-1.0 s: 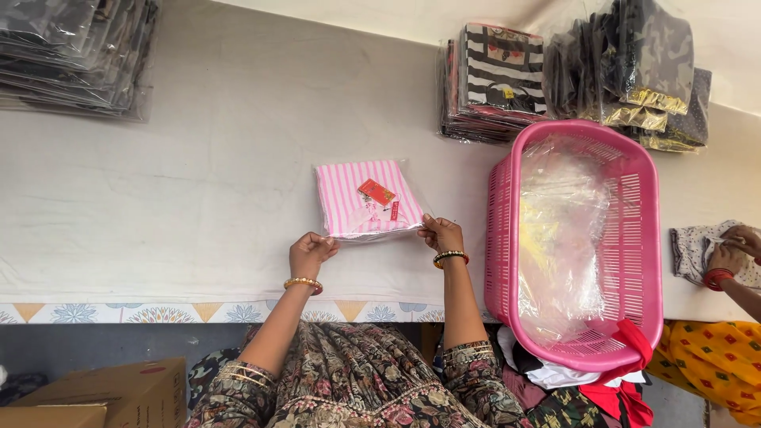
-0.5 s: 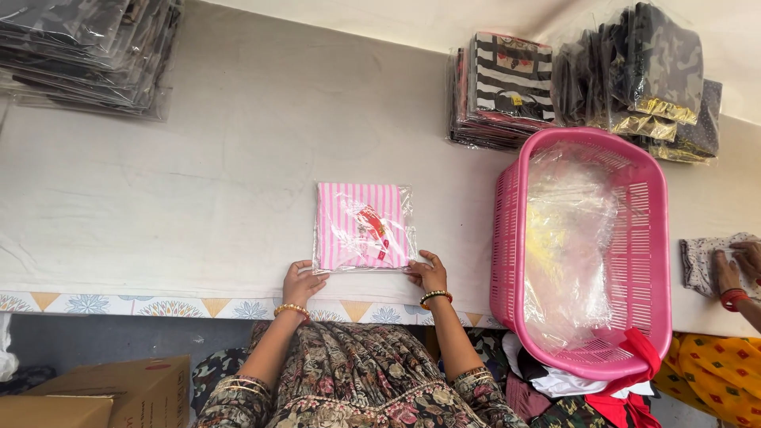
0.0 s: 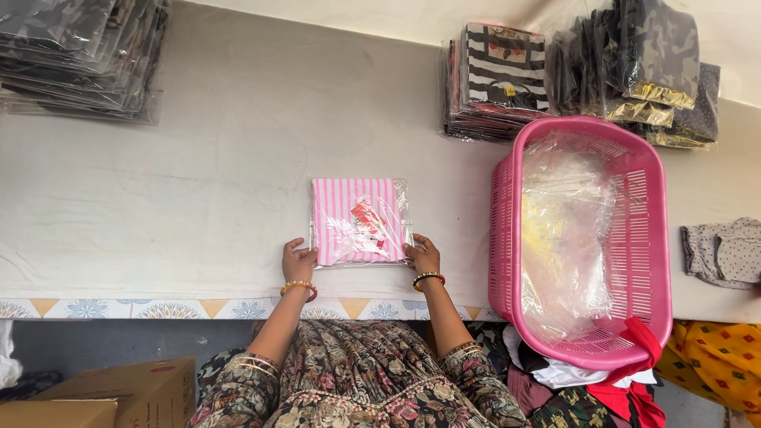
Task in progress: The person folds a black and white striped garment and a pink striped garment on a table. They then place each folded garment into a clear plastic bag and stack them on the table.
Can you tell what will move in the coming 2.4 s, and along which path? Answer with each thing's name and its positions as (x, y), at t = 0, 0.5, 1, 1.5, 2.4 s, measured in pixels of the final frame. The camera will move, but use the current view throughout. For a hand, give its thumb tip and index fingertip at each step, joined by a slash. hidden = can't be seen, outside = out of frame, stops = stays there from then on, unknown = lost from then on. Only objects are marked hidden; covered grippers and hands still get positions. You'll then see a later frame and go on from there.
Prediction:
pink striped garment in clear plastic bag: (359, 221) (360, 223) (394, 142) (528, 45) (525, 59)
left hand: (320, 250)/(305, 241) (333, 236)/(328, 244) (391, 157)/(377, 159) (504, 65)/(495, 64) (509, 91)/(512, 52)
right hand: (404, 244)/(411, 236) (397, 243)/(401, 237) (444, 226)/(460, 216) stops

